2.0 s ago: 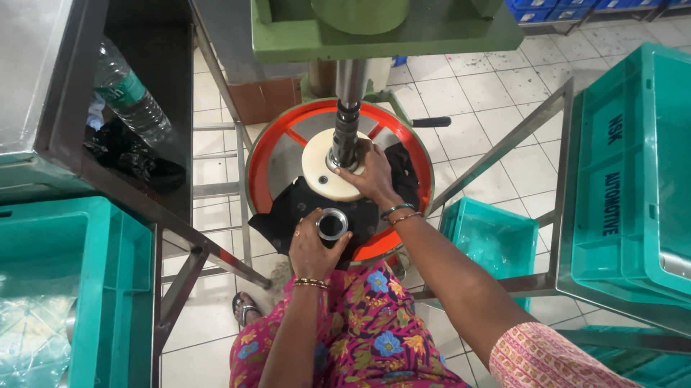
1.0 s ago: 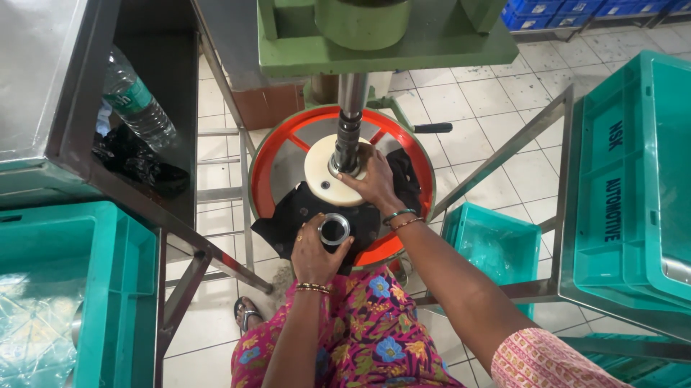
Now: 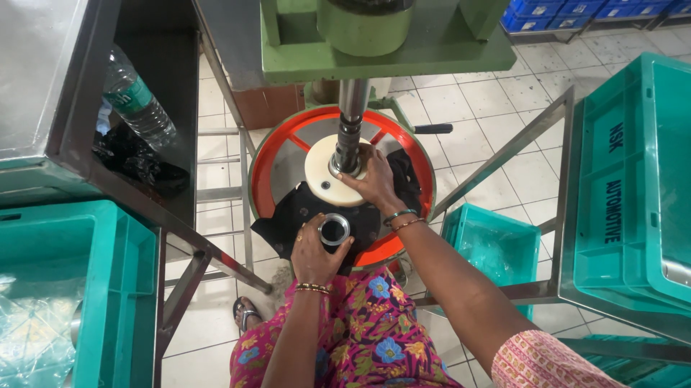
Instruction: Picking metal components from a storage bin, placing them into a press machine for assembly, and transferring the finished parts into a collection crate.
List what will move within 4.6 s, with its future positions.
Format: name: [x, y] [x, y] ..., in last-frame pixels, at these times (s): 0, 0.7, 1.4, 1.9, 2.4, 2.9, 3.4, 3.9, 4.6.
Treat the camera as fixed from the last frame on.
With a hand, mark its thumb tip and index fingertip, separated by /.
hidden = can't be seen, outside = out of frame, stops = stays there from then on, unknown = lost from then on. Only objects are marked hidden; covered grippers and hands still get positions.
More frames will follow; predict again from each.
shiny metal ring: [344, 167] [345, 167] [345, 167] [345, 169] [347, 168] [348, 169] [349, 170] [349, 171] [365, 173]
shiny metal ring: [334, 228] [333, 229] [333, 229] [334, 230] [336, 231] [336, 232] [332, 232] [309, 208] [331, 177]
left hand: [352, 239]/[323, 217] [351, 239]/[323, 216] [351, 239]/[323, 217] [352, 243]/[319, 215] [352, 247]/[320, 214] [351, 247]/[321, 214] [349, 244]/[316, 213] [329, 216]/[288, 191] [344, 190]/[318, 155]
right hand: [338, 178]/[357, 147] [339, 178]/[357, 147] [338, 177]/[358, 147] [339, 178]/[357, 149] [340, 178]/[358, 146] [341, 179]/[358, 149] [342, 180]/[361, 148] [343, 186]/[356, 147] [360, 190]/[374, 153]

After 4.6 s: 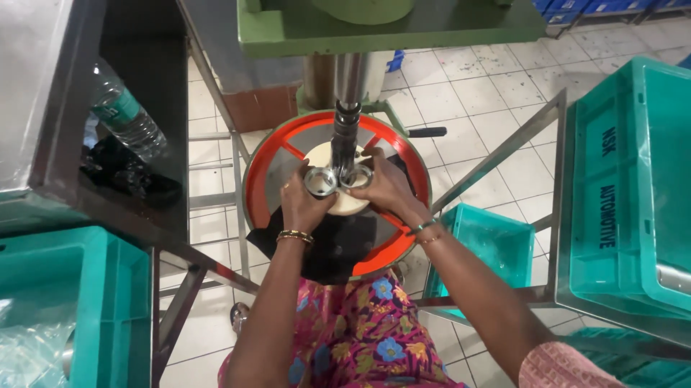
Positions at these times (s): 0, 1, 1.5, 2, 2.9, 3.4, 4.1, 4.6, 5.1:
shiny metal ring: [355, 177] [487, 161] outside [644, 258] hidden hidden hidden hidden hidden
shiny metal ring: outside outside outside outside outside [42, 374] [311, 230] stops
left hand: [335, 195]/[307, 161] [311, 245]/[280, 224] unknown
right hand: [350, 194]/[363, 156] [523, 165]/[493, 151] outside [645, 242]/[626, 242] [343, 216]/[340, 187] [341, 222]/[336, 194] [348, 217]/[336, 197] [328, 196]/[337, 151] [326, 186]/[328, 148]

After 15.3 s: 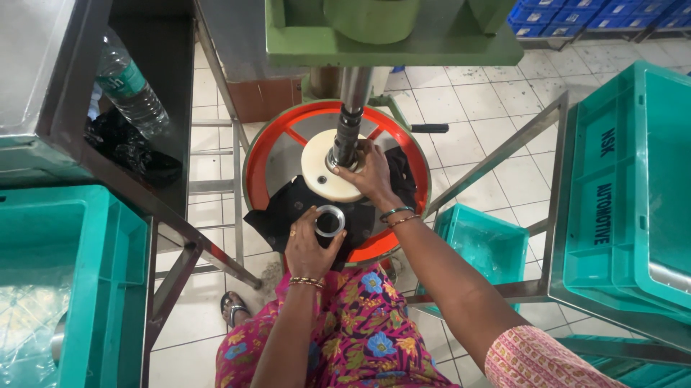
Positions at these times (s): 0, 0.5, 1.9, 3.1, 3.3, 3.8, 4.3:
shiny metal ring: [342, 162] [343, 162] [343, 161] [378, 167] [391, 162] [548, 164] outside
shiny metal ring: [329, 221] [329, 221] [321, 215] [343, 164] [347, 165] [325, 155] [325, 155]
left hand: [343, 232]/[320, 212] [344, 232]/[320, 212] [339, 224]/[304, 199] [356, 177]/[334, 141] [359, 181]/[329, 137] [295, 251]/[265, 228] [249, 265]/[244, 250]
right hand: [333, 172]/[353, 145] [334, 171]/[353, 143] [335, 179]/[352, 140] [386, 168]/[392, 155] [403, 157]/[396, 152] [594, 177]/[567, 161] outside/[690, 254]

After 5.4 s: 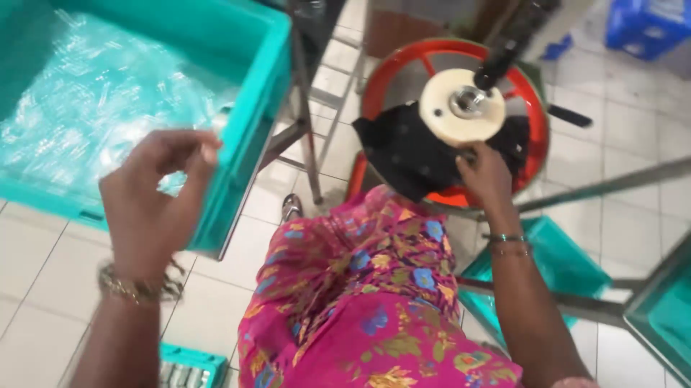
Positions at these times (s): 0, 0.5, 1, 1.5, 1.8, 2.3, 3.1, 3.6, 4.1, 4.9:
shiny metal ring: [469, 102] [469, 102] [469, 102] [452, 117] [453, 119] stops
shiny metal ring: [223, 116] [214, 115] [322, 140] [411, 161] [416, 160] stops
left hand: [220, 155]/[211, 141] [217, 115]/[210, 122] unknown
right hand: [457, 158]/[463, 145] [453, 183]/[456, 169] [465, 157]/[471, 143] [445, 130]/[470, 96] [447, 131]/[475, 94] [448, 128]/[474, 98] stops

